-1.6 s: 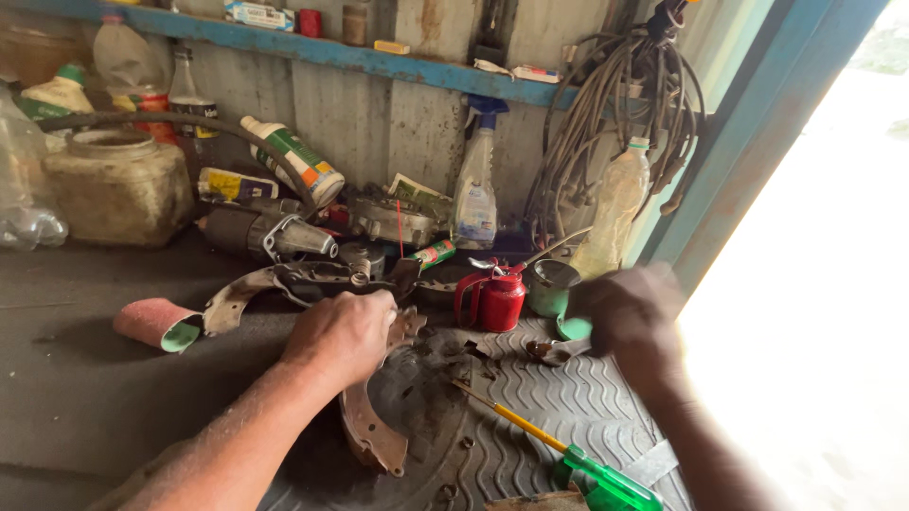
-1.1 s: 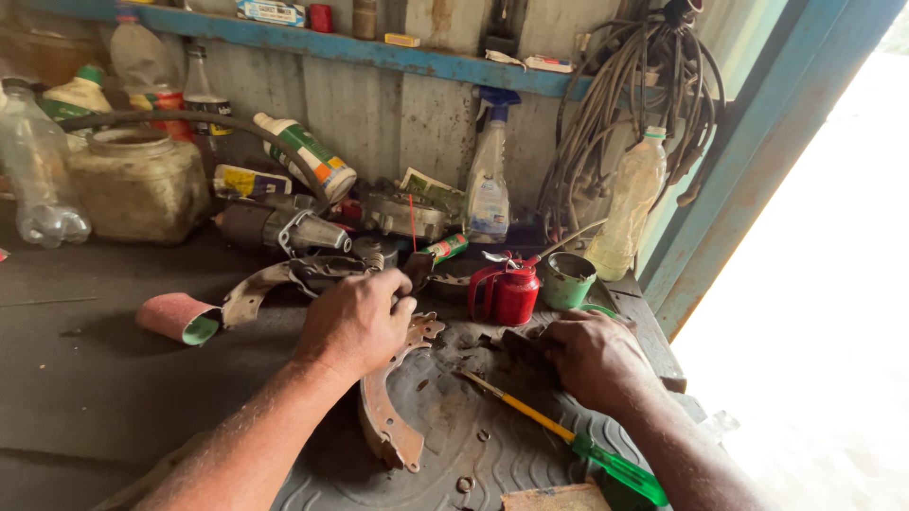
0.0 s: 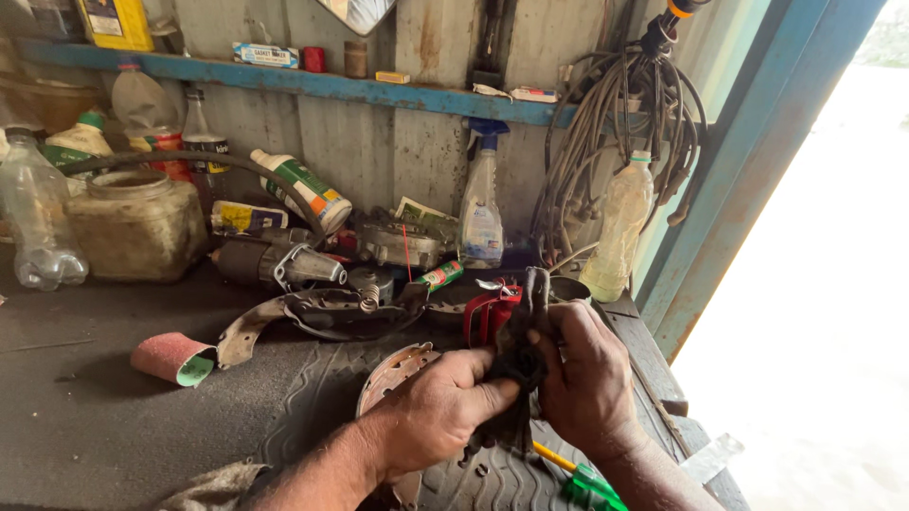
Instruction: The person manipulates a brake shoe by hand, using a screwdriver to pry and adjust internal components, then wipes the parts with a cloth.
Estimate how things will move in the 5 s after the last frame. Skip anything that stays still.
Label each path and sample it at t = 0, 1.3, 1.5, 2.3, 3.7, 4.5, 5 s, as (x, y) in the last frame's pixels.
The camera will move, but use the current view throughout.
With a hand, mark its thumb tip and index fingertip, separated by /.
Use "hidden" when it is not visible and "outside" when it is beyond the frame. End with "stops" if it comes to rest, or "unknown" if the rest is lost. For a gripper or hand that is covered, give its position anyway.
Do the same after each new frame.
flat metal brake lever: (531, 319) (438, 366) (441, 383) (466, 404) (470, 444) (473, 436) (482, 386)
green-handled screwdriver: (575, 473) (595, 460) (564, 401) (643, 416) stops
brown sandpaper piece: outside outside outside (566, 374) hidden (517, 429) (576, 387)
left hand: (517, 384)/(533, 384) (451, 372)/(460, 377) (454, 385)/(455, 398) (474, 395)/(488, 405) (485, 429)/(486, 452) (497, 429)/(495, 450) (467, 396)/(471, 380)
right hand: (538, 330)/(544, 325) (551, 444)/(540, 424) (567, 403)/(550, 381) (565, 377)/(559, 362) (513, 393)/(525, 397) (515, 404)/(528, 413) (579, 385)/(574, 358)

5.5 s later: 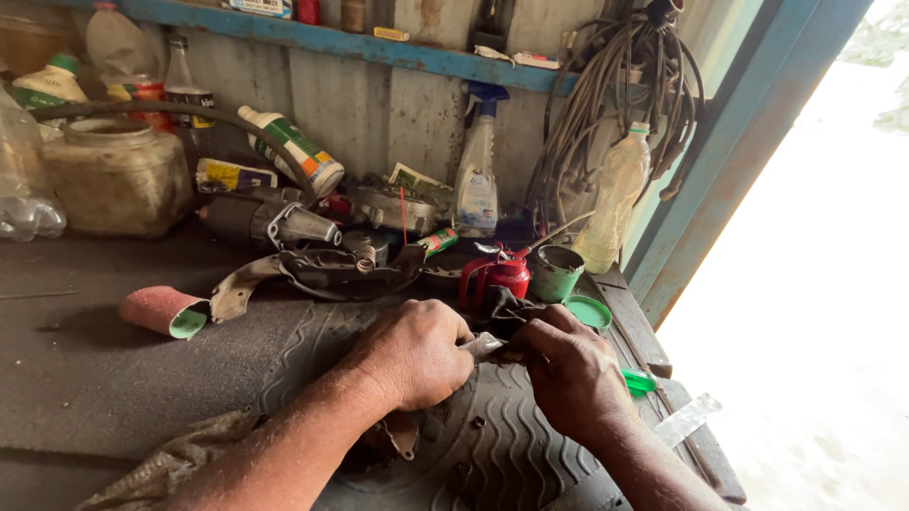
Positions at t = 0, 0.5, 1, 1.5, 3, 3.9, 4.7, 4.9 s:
flat metal brake lever: (476, 348) (474, 347) (476, 342) (492, 326) (511, 329) (506, 334) (504, 324) (510, 317)
brown sandpaper piece: (511, 351) (503, 352) (502, 349) (512, 339) (518, 348) (525, 349) (515, 332) (514, 340)
left hand: (464, 357)/(473, 354) (456, 354)/(457, 354) (465, 341)/(461, 348) (481, 333)/(477, 332) (514, 330)/(510, 339) (502, 337)/(505, 339) (499, 322)/(508, 323) (503, 318)/(510, 326)
right hand: (525, 354)/(515, 345) (527, 361)/(500, 349) (501, 365)/(504, 347) (516, 344)/(518, 325) (520, 326)/(525, 324) (528, 347)/(525, 339) (517, 327)/(531, 324) (524, 313)/(533, 308)

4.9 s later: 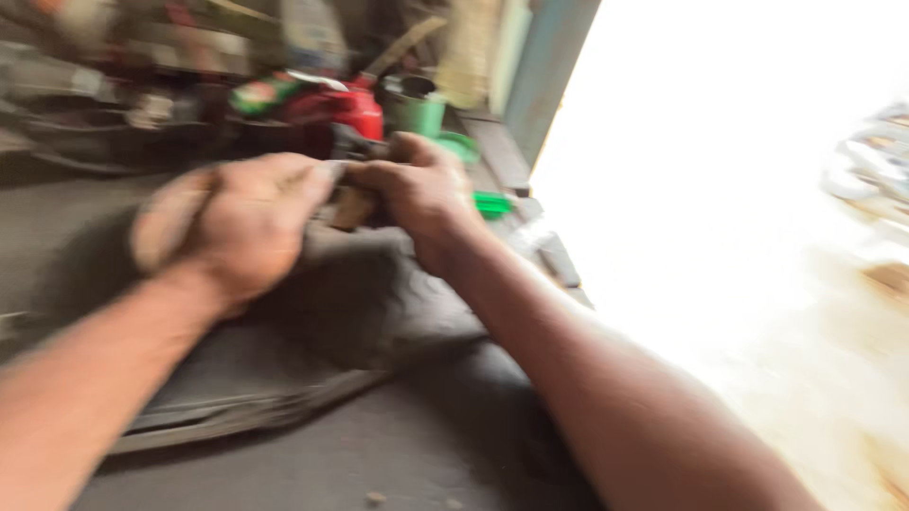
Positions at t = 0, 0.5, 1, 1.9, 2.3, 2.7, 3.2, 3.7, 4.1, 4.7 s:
flat metal brake lever: (330, 173) (330, 229) (333, 232) (330, 228) (288, 222) (320, 236) (316, 247) (336, 218) (350, 216) (360, 213)
brown sandpaper piece: (352, 206) (360, 212) hidden hidden (413, 230) (418, 228) (412, 224) (399, 237) (392, 243) (395, 244)
left hand: (318, 175)/(336, 186) (329, 203)/(350, 214) (330, 203)/(353, 223) (322, 210)/(335, 223) (271, 191)/(302, 201) (310, 200)/(332, 218) (320, 211)/(341, 232) (334, 217)/(345, 214) (346, 225)/(353, 214) (351, 218)/(362, 209)
right hand: (349, 167)/(361, 163) (360, 204)/(376, 199) (362, 213)/(373, 205) (363, 214)/(377, 192) (417, 191)/(412, 192) (423, 188)/(416, 187) (410, 187)/(411, 193) (397, 197)/(393, 195) (379, 204)/(384, 203) (373, 201)/(391, 203)

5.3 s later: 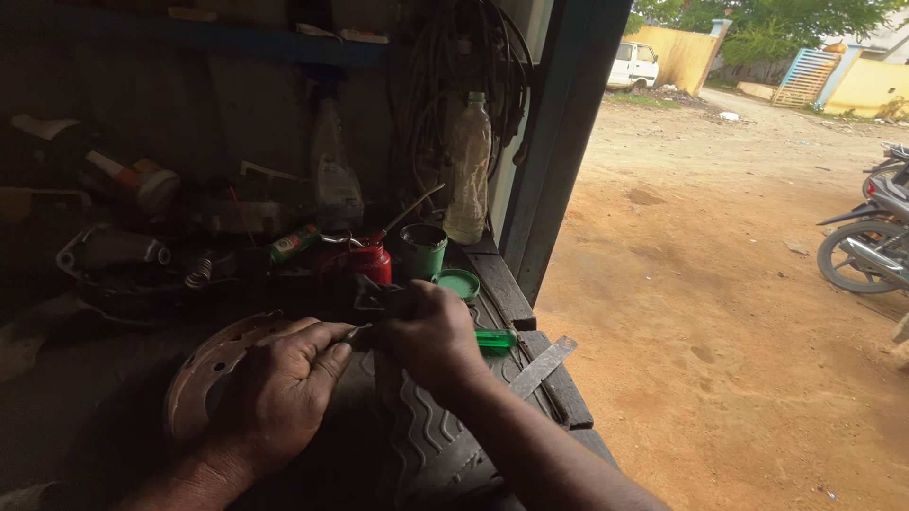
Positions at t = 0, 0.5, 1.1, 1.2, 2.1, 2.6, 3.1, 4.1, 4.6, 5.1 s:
flat metal brake lever: (355, 336) (354, 337) (350, 335) (347, 331) (355, 337) (348, 337) (335, 363) (326, 370) (344, 381) (343, 371)
brown sandpaper piece: (386, 369) (393, 360) (382, 363) (380, 363) (386, 362) (389, 360) (420, 322) (402, 342) (394, 368) (379, 378)
left hand: (351, 341)/(363, 333) (351, 344)/(361, 332) (348, 337)/(365, 333) (345, 340)/(361, 336) (345, 343)/(362, 333) (339, 335)/(360, 333) (341, 357)/(343, 352) (328, 388)/(324, 369) (342, 385)/(331, 378) (331, 385)/(330, 377)
right hand: (376, 322)/(386, 314) (380, 323)/(389, 316) (367, 327)/(380, 318) (375, 320)/(384, 313) (379, 330)/(382, 318) (386, 318)/(387, 309) (445, 263)/(413, 287) (386, 321)/(382, 323) (374, 341)/(383, 340) (364, 357)/(380, 353)

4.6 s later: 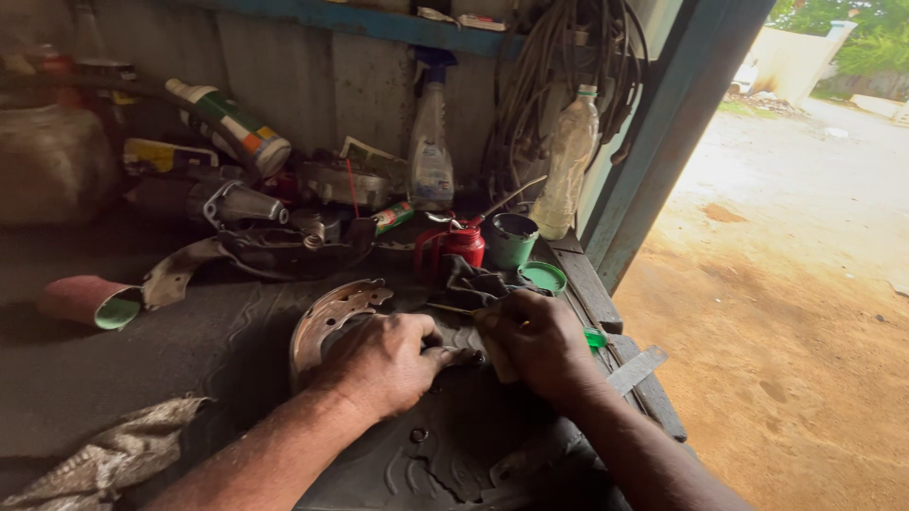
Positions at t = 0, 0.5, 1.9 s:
flat metal brake lever: (452, 352) (450, 343) (437, 329)
brown sandpaper piece: (497, 348) (484, 355) (470, 362)

